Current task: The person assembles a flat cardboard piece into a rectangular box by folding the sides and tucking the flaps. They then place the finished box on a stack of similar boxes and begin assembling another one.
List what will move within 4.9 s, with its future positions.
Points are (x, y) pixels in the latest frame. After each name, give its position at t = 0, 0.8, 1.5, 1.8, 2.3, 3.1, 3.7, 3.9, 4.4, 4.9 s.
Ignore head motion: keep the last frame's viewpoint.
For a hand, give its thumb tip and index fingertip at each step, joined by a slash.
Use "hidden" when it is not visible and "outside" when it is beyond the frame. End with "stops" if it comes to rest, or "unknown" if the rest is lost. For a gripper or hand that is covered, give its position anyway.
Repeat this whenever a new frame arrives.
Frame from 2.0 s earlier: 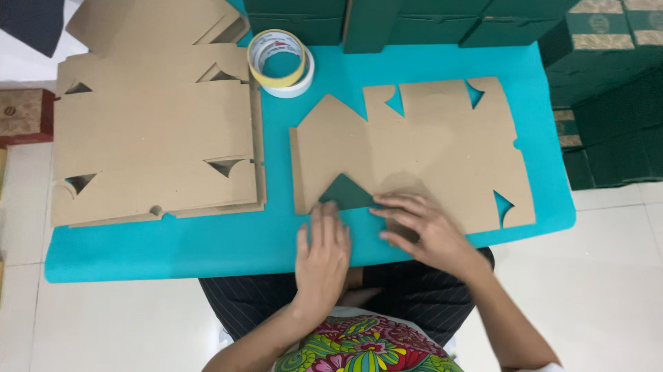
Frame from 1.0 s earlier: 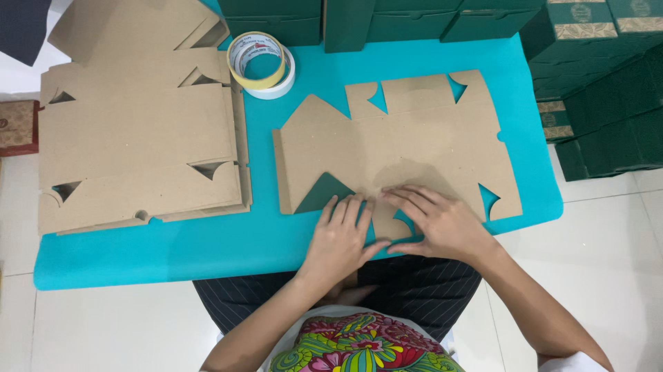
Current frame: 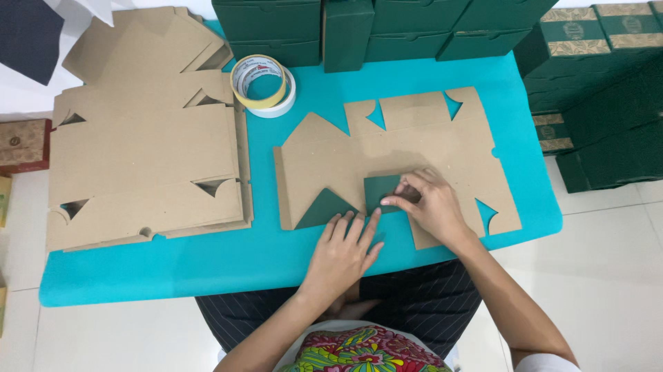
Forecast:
brown and green cardboard box blank: (394, 165) (394, 165) (365, 174) (365, 175) (364, 172) (364, 171) (365, 172) (363, 174) (361, 172) (355, 172)
left hand: (381, 245)/(377, 215) (364, 232)/(375, 216) (337, 244)/(342, 231) (397, 269)/(382, 219) (400, 240)/(380, 221) (406, 222)/(405, 212) (384, 243)/(391, 216) (392, 247)/(391, 218) (433, 246)/(444, 211) (433, 248)/(456, 211)
right hand: (383, 199)/(398, 191) (396, 223)/(388, 213) (358, 251)/(356, 220) (420, 266)/(409, 215) (442, 230)/(433, 205) (418, 207)/(434, 189) (436, 227)/(430, 212) (435, 230)/(433, 213) (466, 257)/(460, 217) (466, 199)/(480, 195)

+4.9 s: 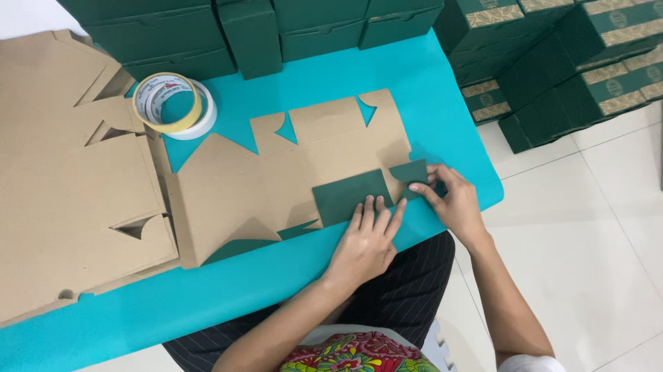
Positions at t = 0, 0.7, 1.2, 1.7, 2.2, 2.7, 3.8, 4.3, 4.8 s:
brown and green cardboard box blank: (296, 180) (296, 182) (329, 178) (384, 206) (350, 195) (329, 203) (328, 197) (331, 196) (333, 191)
left hand: (386, 242)/(400, 203) (386, 238)/(398, 204) (433, 259)/(439, 218) (332, 310)/(358, 309) (321, 317)/(316, 275) (231, 288)/(241, 270) (235, 253)/(228, 246) (315, 295)/(284, 248) (277, 255)/(274, 258)
right hand: (412, 187)/(424, 180) (424, 189)/(456, 151) (456, 197)/(459, 178) (422, 242)/(408, 232) (340, 255)/(334, 224) (277, 292)/(261, 258) (266, 250)/(269, 200) (319, 303)/(294, 252) (344, 233)/(338, 216)

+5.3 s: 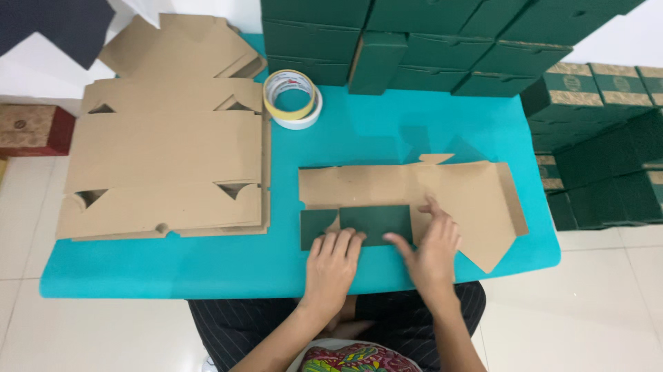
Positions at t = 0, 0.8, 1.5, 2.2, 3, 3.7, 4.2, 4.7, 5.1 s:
brown and green cardboard box blank: (410, 205) (407, 205) (403, 202) (404, 202) (406, 202) (398, 205) (394, 208) stops
left hand: (351, 244)/(361, 237) (419, 269)/(416, 231) (419, 286)/(421, 242) (429, 282)/(421, 233) (450, 287)/(453, 240) (438, 288)/(459, 250) (450, 286)/(458, 240) (447, 283)/(455, 238) (444, 286)/(456, 240)
right hand: (385, 236)/(432, 197) (414, 306)/(419, 235) (434, 232)/(455, 225) (438, 229)/(479, 198) (481, 277)/(481, 245) (482, 243)/(481, 239) (463, 226)/(487, 214) (491, 225)/(534, 196) (501, 223)/(530, 197)

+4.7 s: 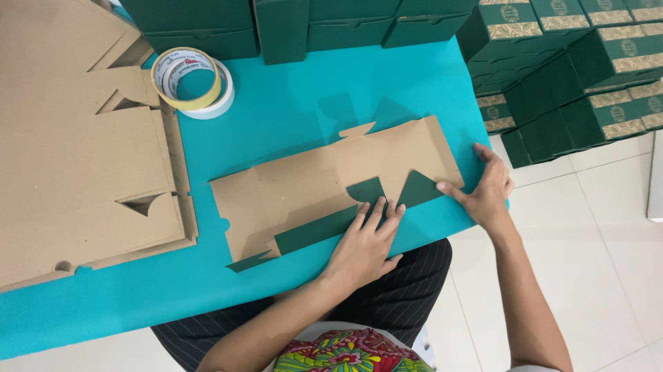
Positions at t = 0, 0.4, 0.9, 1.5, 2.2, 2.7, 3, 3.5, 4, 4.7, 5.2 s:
brown and green cardboard box blank: (337, 187) (338, 187) (338, 191) (341, 196) (337, 196) (338, 200) (339, 201) (331, 194) (333, 198) (334, 205) (337, 204)
left hand: (399, 255)/(401, 209) (399, 258)/(402, 211) (245, 287)/(215, 280) (280, 282)/(285, 273) (258, 259)/(253, 262) (255, 262)/(251, 267) (254, 261)/(249, 269) (259, 267)/(253, 272) (258, 266)/(252, 274) (258, 264)/(260, 267) (261, 266)/(262, 269)
right hand: (439, 186)/(477, 148) (448, 182)/(474, 149) (363, 248)/(366, 245) (328, 245)/(321, 240) (315, 237)/(310, 236) (315, 235)/(313, 239) (311, 236)/(311, 240) (306, 249)/(311, 252) (304, 246)/(315, 254) (300, 252)/(299, 257) (303, 253)/(294, 257)

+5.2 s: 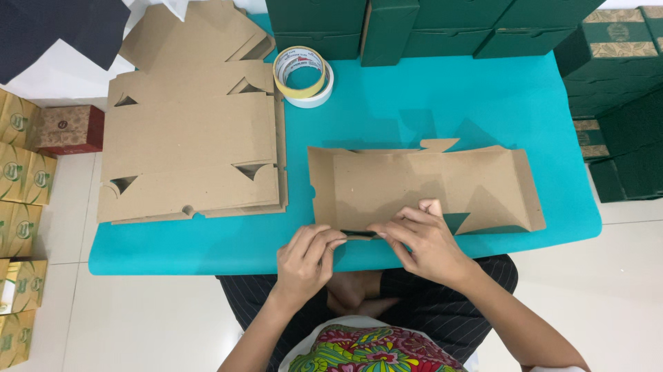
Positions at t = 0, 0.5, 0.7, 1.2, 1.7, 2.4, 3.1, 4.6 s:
brown and green cardboard box blank: (423, 190) (427, 194) (427, 194) (427, 195) (430, 196) (440, 194) (431, 182) (402, 179)
left hand: (344, 236)/(344, 238) (353, 242)/(354, 241) (343, 241)/(351, 239) (348, 234)/(352, 234) (354, 239)/(365, 218) (359, 237)/(355, 237) (372, 239)/(367, 243) (378, 244)/(373, 245)
right hand: (383, 231)/(373, 234) (379, 231)/(366, 231) (383, 234)/(363, 229) (385, 229)/(371, 232) (384, 232)/(369, 221) (455, 250)/(445, 250) (431, 230)/(424, 224) (419, 232)/(404, 224)

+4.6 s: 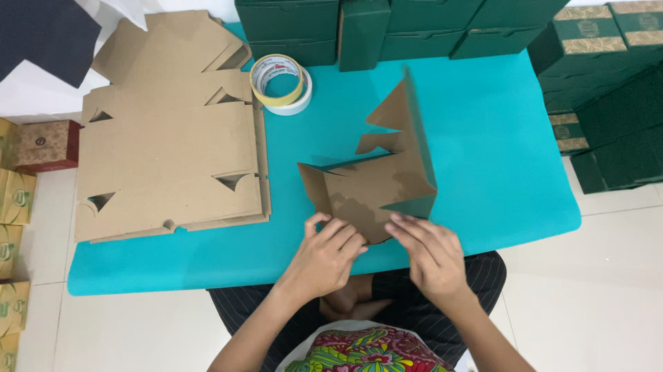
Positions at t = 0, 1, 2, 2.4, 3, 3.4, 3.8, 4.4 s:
brown and green cardboard box blank: (381, 181) (379, 198) (364, 171) (368, 174) (362, 177) (378, 177) (366, 179) (363, 178)
left hand: (362, 247)/(357, 249) (335, 264)/(344, 247) (290, 226)/(331, 178) (343, 229)/(340, 211) (325, 229)/(335, 219) (338, 235)/(360, 226) (346, 245)/(365, 234) (350, 243)/(373, 233)
right hand: (399, 234)/(385, 226) (439, 209)/(393, 200) (391, 234)/(397, 221) (394, 232)/(393, 228) (426, 233)/(420, 234) (412, 227)/(413, 224) (412, 231)/(404, 228) (394, 231)/(379, 230)

